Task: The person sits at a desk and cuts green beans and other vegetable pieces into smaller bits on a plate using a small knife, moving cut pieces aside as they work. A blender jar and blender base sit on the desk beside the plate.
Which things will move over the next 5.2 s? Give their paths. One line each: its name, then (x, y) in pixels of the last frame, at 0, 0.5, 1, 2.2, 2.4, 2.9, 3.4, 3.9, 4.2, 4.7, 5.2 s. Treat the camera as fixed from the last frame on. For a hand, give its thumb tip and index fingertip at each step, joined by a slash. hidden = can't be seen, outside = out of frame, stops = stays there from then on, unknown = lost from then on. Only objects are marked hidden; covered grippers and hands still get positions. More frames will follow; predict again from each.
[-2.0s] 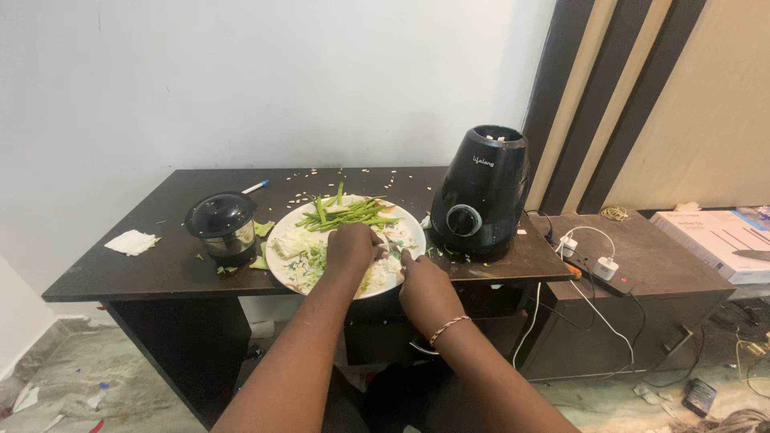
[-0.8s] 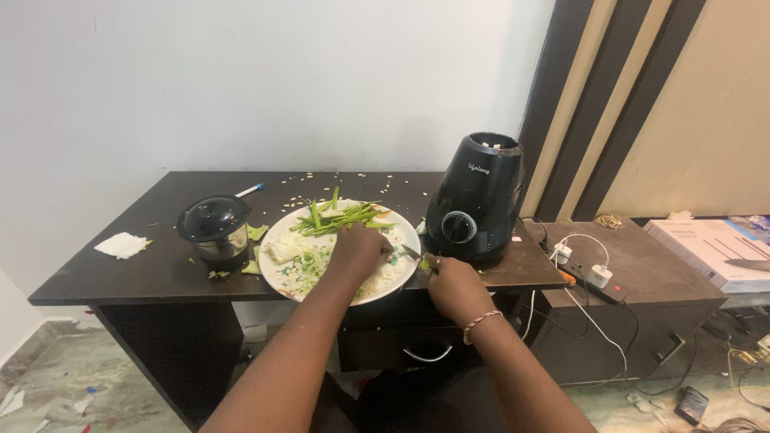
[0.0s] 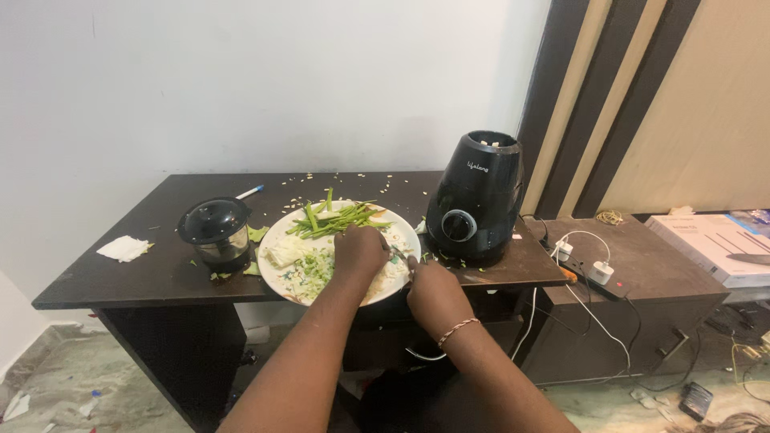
left hand: (386, 253)/(384, 250) (386, 255)/(384, 254) (385, 254)/(382, 247) (378, 251)/(379, 249) (378, 253)/(381, 251) (388, 267)/(383, 255) (403, 270)/(386, 254) (388, 258)/(385, 252) stops
right hand: (416, 279)/(412, 264) (419, 285)/(409, 265) (418, 283)/(405, 261) (414, 276)/(404, 259) (419, 278)/(415, 275) (419, 273)/(412, 261) (437, 278)/(423, 257) (431, 279)/(421, 261) (424, 287)/(410, 271) (420, 279)/(417, 276) (424, 271)/(415, 257)

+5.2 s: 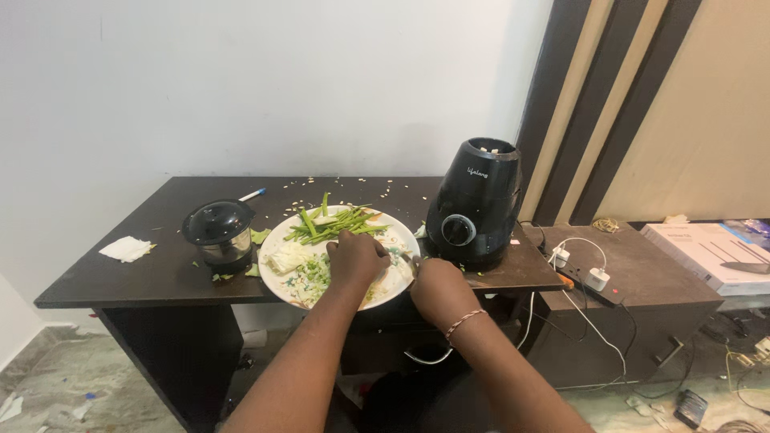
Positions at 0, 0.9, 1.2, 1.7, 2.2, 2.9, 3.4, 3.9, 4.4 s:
small knife with green handle: (409, 262) (402, 265) (403, 256) (394, 261) (407, 237) (421, 237) (420, 241) (418, 244) (419, 247)
small pale cabbage piece: hidden hidden hidden hidden hidden hidden hidden (298, 267) (376, 279)
left hand: (388, 261)/(382, 258) (390, 264)/(382, 262) (384, 260)/(386, 257) (334, 256)/(333, 249) (314, 255)/(309, 248) (307, 251)/(308, 249) (306, 254)/(308, 249) (316, 263)/(317, 253) (387, 285)/(388, 276)
right hand: (425, 277)/(416, 263) (421, 288)/(415, 283) (414, 275)/(411, 253) (407, 277)/(402, 265) (419, 256)/(416, 233) (436, 255)/(430, 245) (434, 257)/(427, 244) (433, 261)/(427, 249) (432, 262)/(426, 251)

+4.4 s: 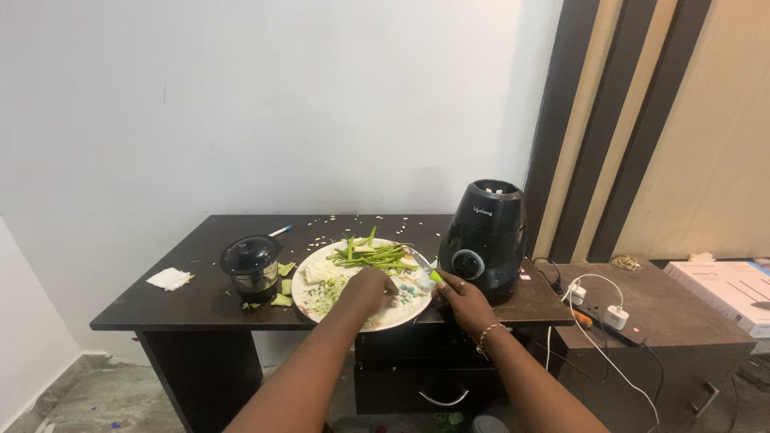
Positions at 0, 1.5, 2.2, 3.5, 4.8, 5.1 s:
small knife with green handle: (428, 269) (406, 300) (412, 288) (404, 291) stops
right hand: (439, 283)/(435, 274) (415, 317)/(408, 306) (421, 301)/(420, 297) (419, 311)/(413, 303) (419, 314)/(421, 316) (417, 316)/(416, 314)

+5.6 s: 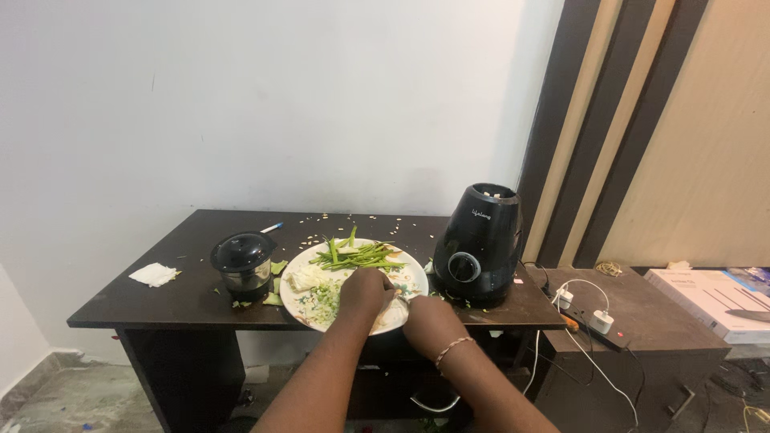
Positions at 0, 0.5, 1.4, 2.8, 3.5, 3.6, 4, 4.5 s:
small knife with green handle: (402, 297) (401, 290) (403, 291) (398, 291) (385, 293) (383, 291) (381, 288) (414, 288)
small pale cabbage piece: (393, 298) (392, 296) (386, 283) (382, 291) (375, 289) (374, 290) (372, 288) (385, 284)
left hand: (396, 294)/(391, 292) (395, 296)/(391, 291) (386, 293)/(378, 279) (380, 292)/(375, 288) (375, 294)/(374, 288) (374, 294)/(372, 290) (375, 291)/(372, 290) (382, 293)/(384, 282)
right hand: (415, 319)/(414, 319) (417, 311)/(415, 311) (412, 304)/(413, 309) (411, 310)/(403, 300) (409, 325)/(398, 307) (405, 317)/(397, 306) (406, 313)/(397, 303) (430, 311)/(421, 291)

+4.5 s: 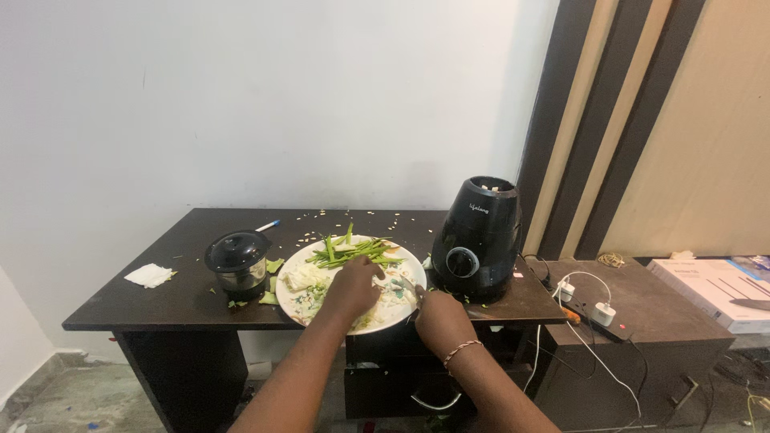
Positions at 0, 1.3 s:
left hand: (379, 291)/(381, 279) (395, 292)/(391, 285)
right hand: (428, 309)/(418, 288) (420, 317)/(413, 303)

